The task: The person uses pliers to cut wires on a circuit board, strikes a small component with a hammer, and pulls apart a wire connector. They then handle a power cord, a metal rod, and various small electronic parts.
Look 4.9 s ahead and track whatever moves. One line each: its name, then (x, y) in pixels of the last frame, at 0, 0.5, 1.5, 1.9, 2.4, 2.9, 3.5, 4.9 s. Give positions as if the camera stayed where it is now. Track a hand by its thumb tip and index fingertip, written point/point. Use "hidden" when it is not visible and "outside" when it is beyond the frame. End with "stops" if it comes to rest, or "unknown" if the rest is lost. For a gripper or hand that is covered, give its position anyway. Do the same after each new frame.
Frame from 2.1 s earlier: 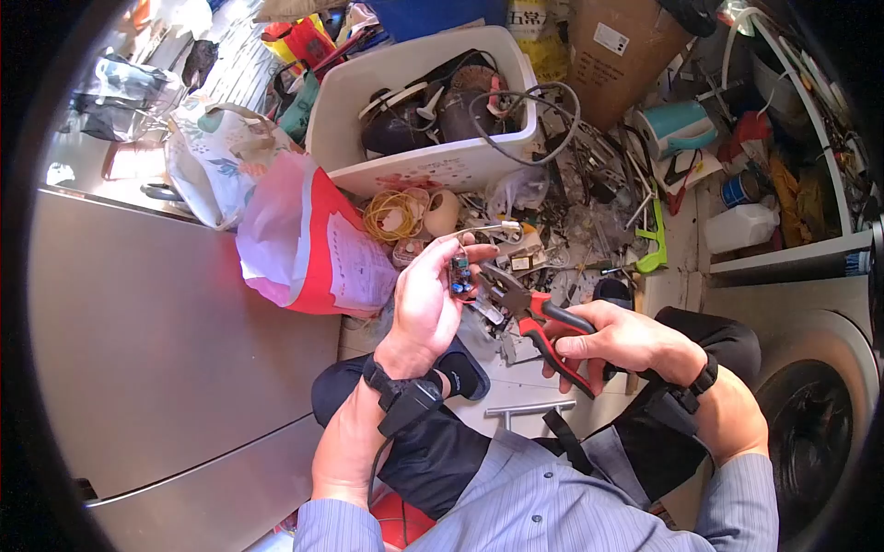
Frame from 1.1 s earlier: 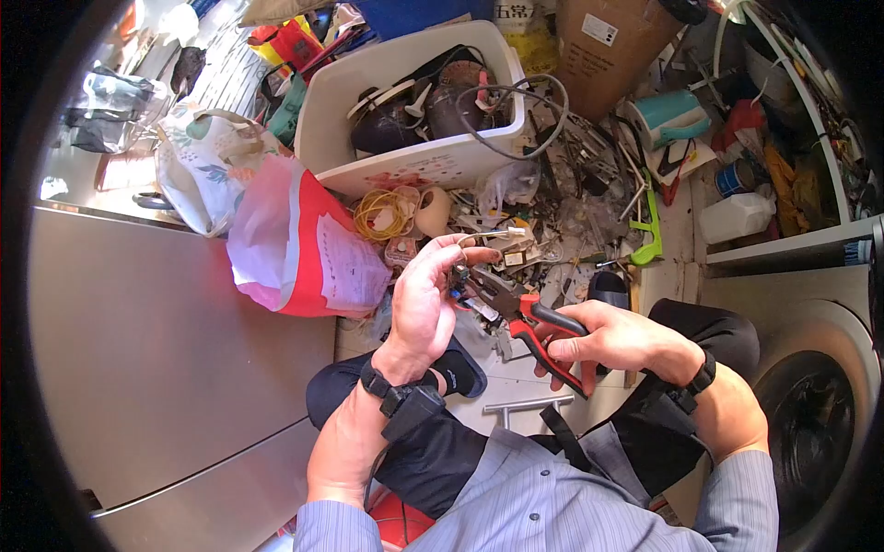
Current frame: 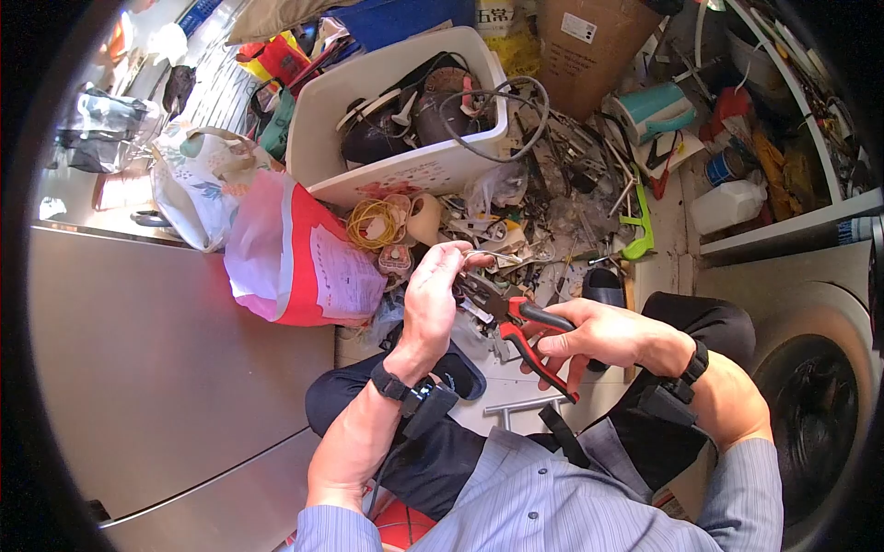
red and black combination pliers: (514, 317) (514, 318) (524, 285) (519, 300) (522, 302) (526, 316) (532, 270) (554, 329)
small circuit board: (459, 284) (465, 286) (484, 241) (488, 251) (459, 269) (461, 272) (472, 264) (435, 282)
left hand: (455, 253)/(471, 244) (464, 261)/(477, 249) (442, 237)/(474, 231) (509, 256)/(485, 269) (449, 257)/(456, 260) (447, 258)/(466, 252) (470, 274)/(485, 261) (428, 267)/(460, 264)
right hand: (537, 345)/(518, 340) (538, 344)/(517, 340) (530, 337)/(514, 333) (528, 344)/(533, 330) (535, 340)/(542, 335) (543, 348)/(536, 341) (579, 291)/(557, 242) (574, 348)/(571, 345)

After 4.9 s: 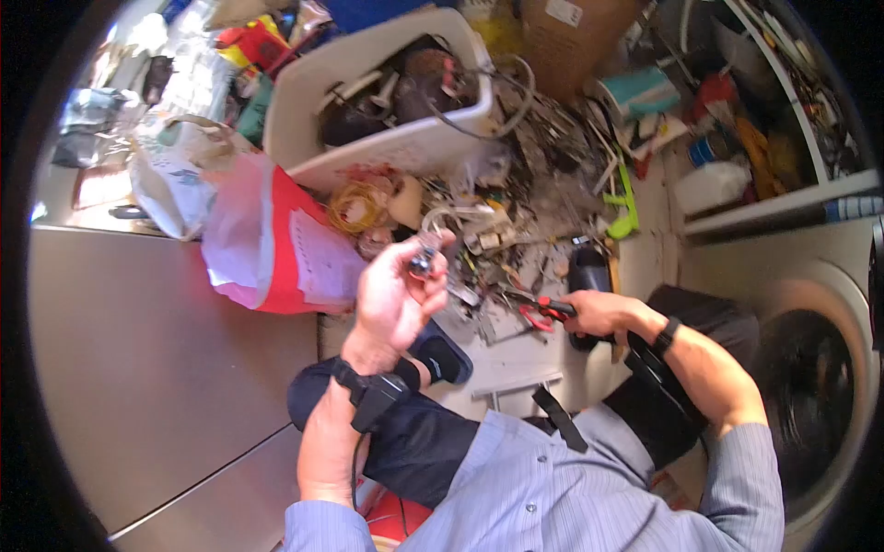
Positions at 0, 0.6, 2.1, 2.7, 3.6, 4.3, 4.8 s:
red and black combination pliers: (544, 306) (542, 341) (539, 252) (537, 262) (556, 289) (550, 291) (526, 279)
small circuit board: (423, 257) (438, 253) (464, 254) (469, 271) (491, 289) (490, 295) (471, 267)
left hand: (416, 241)/(448, 238) (426, 247)/(454, 235) (483, 273)/(481, 235) (487, 289)/(480, 248) (502, 308)/(517, 284) (504, 262)/(524, 280) (474, 230)/(477, 246)
right hand: (565, 325)/(562, 322) (550, 359)/(555, 366) (578, 252)/(561, 213) (573, 256)/(559, 219) (585, 296)/(563, 280) (573, 301)/(559, 287) (563, 302)/(563, 287)

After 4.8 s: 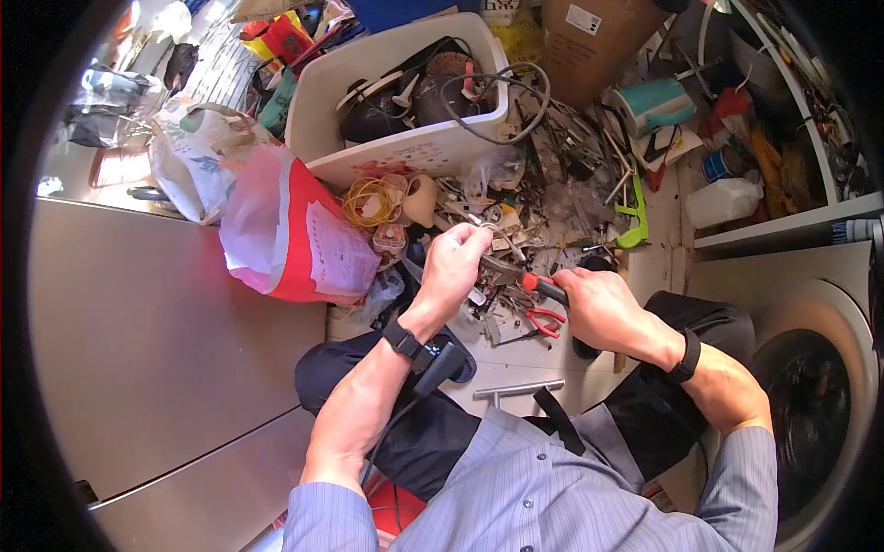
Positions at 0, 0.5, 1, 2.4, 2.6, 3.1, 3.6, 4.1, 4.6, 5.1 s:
red and black combination pliers: (530, 282) (550, 312) (549, 307) (557, 326) (558, 339) (536, 345) (534, 339) (550, 317) (562, 267) (539, 223)
small circuit board: (476, 265) (459, 238) (455, 244) (455, 268) (458, 274) (453, 279) (486, 319) (483, 295) (461, 247) (474, 219)
left hand: (483, 231)/(485, 246) (449, 199)/(494, 222) (442, 205)/(497, 225) (457, 236)/(482, 239) (463, 244)/(482, 246) (457, 253)/(476, 257) (492, 315)/(488, 318) (488, 287)/(501, 276) (459, 244)/(487, 212) (479, 217)/(504, 184)
right hand: (565, 306)/(566, 291) (571, 326)/(561, 307) (558, 322)/(553, 303) (578, 341)/(586, 346) (571, 356)/(581, 359) (548, 364)/(540, 358) (549, 364)/(540, 358) (578, 340)/(576, 335) (592, 299)/(582, 276) (581, 242)/(564, 208)

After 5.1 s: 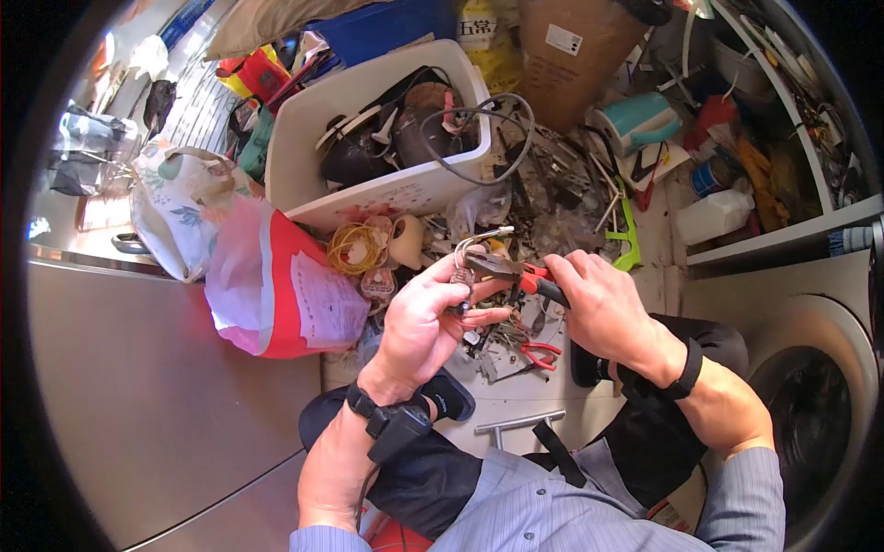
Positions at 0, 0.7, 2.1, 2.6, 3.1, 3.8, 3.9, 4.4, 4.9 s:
red and black combination pliers: (529, 279) (553, 274) (554, 305) (572, 280) (553, 303) (557, 316) (560, 316) (569, 303) (553, 342)
small circuit board: (461, 288) (479, 280) (481, 300) (471, 298) (487, 307) (494, 313) (496, 311) (472, 320) (457, 322)
left hand: (466, 287)/(491, 246) (487, 283)/(500, 240) (493, 303)/(506, 271) (487, 299)/(488, 260) (505, 316)/(510, 275) (501, 325)/(514, 294) (505, 320)/(518, 293) (440, 272)/(505, 280) (436, 296)/(484, 278)
right hand: (574, 295)/(555, 262) (594, 286)/(591, 248) (574, 331)/(573, 319) (612, 294)/(602, 275) (597, 309)/(587, 285) (601, 318)/(602, 310) (604, 321)/(603, 311) (594, 321)/(590, 306) (592, 343)/(593, 336)

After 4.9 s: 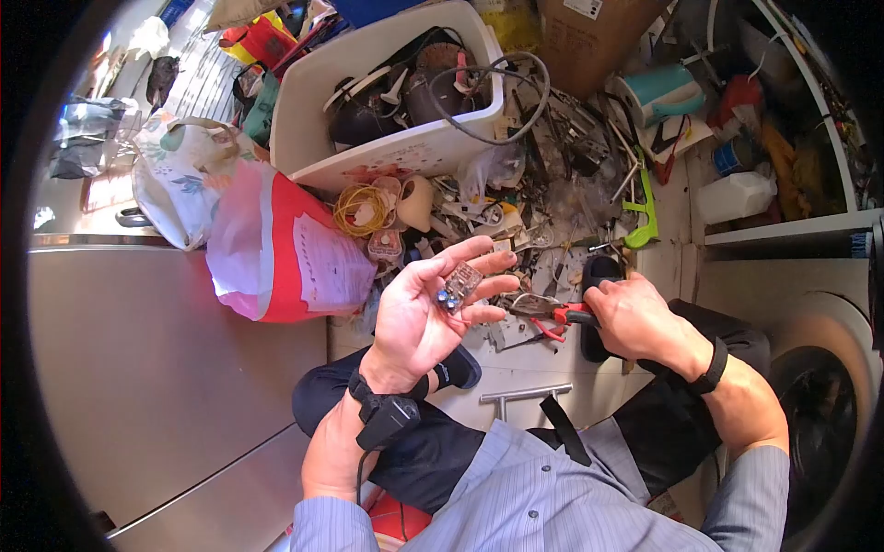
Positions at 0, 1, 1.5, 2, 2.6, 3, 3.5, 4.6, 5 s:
red and black combination pliers: (562, 313) (567, 321) (571, 313) (565, 272) (563, 264) (546, 281) (544, 287) (552, 286) (552, 281)
small circuit board: (459, 287) (450, 280) (460, 286) (450, 266) (448, 263) (450, 270) (459, 274) (453, 271) (452, 263)
left hand: (436, 258)/(489, 241) (440, 315)/(469, 223) (470, 331)/(481, 229) (465, 298)/(463, 216) (483, 291)/(446, 210) (474, 288)/(445, 217) (478, 296)/(462, 223) (445, 268)/(465, 247) (475, 289)/(465, 244)
right hand: (604, 318)/(606, 310) (612, 328)/(612, 323) (607, 312)/(608, 309) (602, 301)/(590, 278) (589, 295)/(582, 277) (587, 299)/(581, 268) (590, 294)/(582, 264) (582, 308)/(585, 288) (584, 301)/(583, 279)

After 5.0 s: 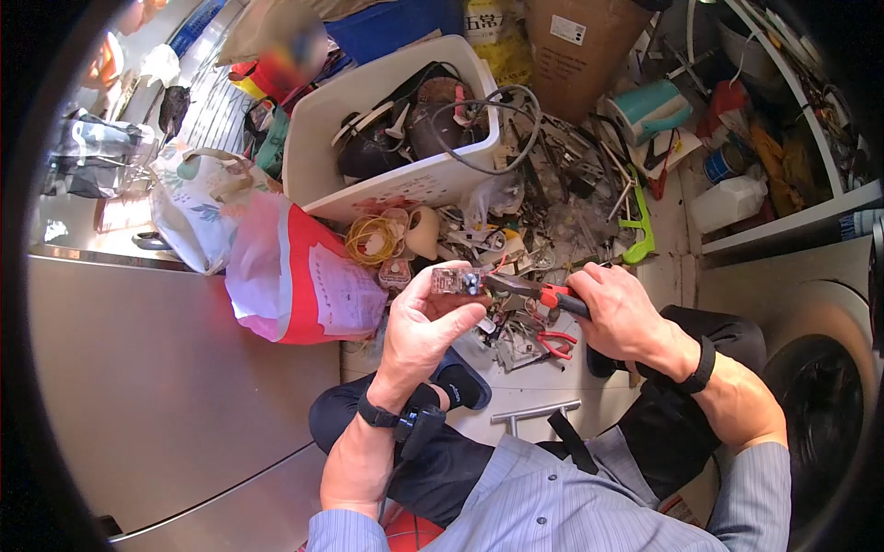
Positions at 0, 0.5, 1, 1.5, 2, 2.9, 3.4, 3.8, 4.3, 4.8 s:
red and black combination pliers: (548, 295) (548, 315) (544, 317) (545, 311) (542, 311) (524, 342) (517, 347) (510, 347) (515, 350) (594, 323)
small circuit board: (457, 282) (452, 295) (453, 289) (455, 291) (463, 290) (419, 295) (376, 283) hidden hidden hidden
left hand: (478, 304)/(468, 265) (463, 311)/(456, 271) (463, 305)/(456, 272) (469, 309)/(463, 271) (479, 303)/(471, 271) (428, 304)/(417, 301) (399, 286)/(368, 264) (161, 229)/(174, 231) (185, 207)/(187, 206) (351, 214)/(356, 219)
right hand: (580, 312)/(577, 292) (570, 334)/(572, 317) (562, 339)/(572, 329) (569, 334)/(573, 316) (565, 336)/(569, 320) (555, 361)/(555, 348) (550, 368)/(546, 346) (539, 369)/(541, 344) (554, 367)/(553, 348) (617, 336)/(615, 333)

